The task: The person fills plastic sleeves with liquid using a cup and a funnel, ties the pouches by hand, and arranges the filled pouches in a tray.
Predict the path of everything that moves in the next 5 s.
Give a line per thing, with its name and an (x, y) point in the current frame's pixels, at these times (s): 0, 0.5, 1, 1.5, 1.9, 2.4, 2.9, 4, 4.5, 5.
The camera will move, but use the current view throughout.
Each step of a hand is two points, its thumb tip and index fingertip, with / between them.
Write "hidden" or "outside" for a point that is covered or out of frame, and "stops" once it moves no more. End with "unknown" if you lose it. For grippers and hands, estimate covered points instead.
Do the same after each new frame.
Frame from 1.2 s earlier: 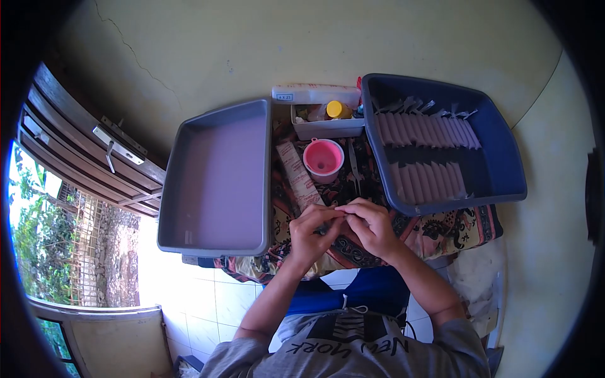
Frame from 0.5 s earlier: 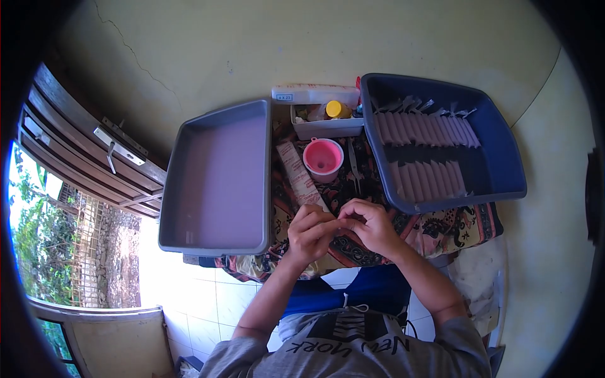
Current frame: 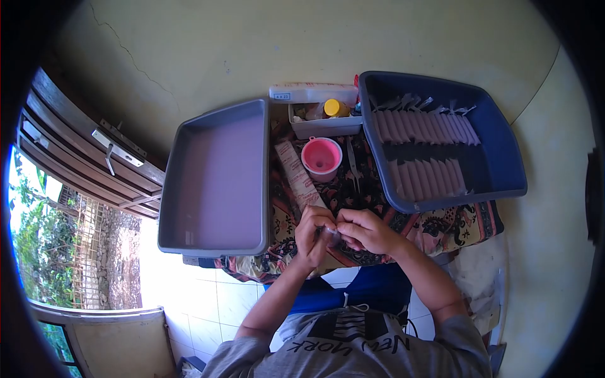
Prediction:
plastic pouch of purple liquid: (333, 237) (336, 239) (339, 245) (339, 248) (334, 233) (338, 229) (336, 225) (335, 222) (324, 220) (330, 218)
left hand: (333, 226)/(332, 224) (334, 233)/(333, 230) (337, 241)/(326, 234) (338, 249)/(331, 237) (338, 234)/(329, 218) (336, 221)/(333, 200) (334, 210)/(325, 195) (333, 213)/(324, 194) (322, 207)/(305, 200) (326, 202)/(307, 201)
right hand: (337, 226)/(339, 233) (344, 227)/(348, 235) (344, 233)/(349, 243) (346, 239)/(348, 246) (339, 229)/(340, 230) (343, 227)/(347, 219) (346, 228)/(345, 218) (344, 223)/(346, 217) (339, 234)/(334, 226) (339, 220)/(342, 216)

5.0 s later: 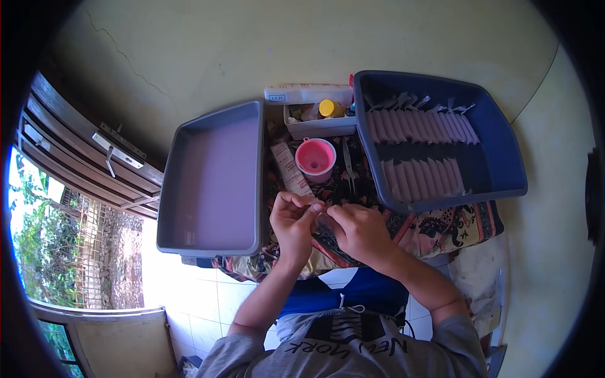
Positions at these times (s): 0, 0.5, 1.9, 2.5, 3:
left hand: (317, 203)/(299, 202) (321, 204)/(305, 200) (321, 209)/(319, 205) (315, 204)/(315, 204) (308, 205)/(308, 204)
right hand: (331, 221)/(334, 217) (336, 214)/(340, 209) (325, 216)/(327, 209) (326, 219)/(326, 215) (324, 235)/(325, 231)

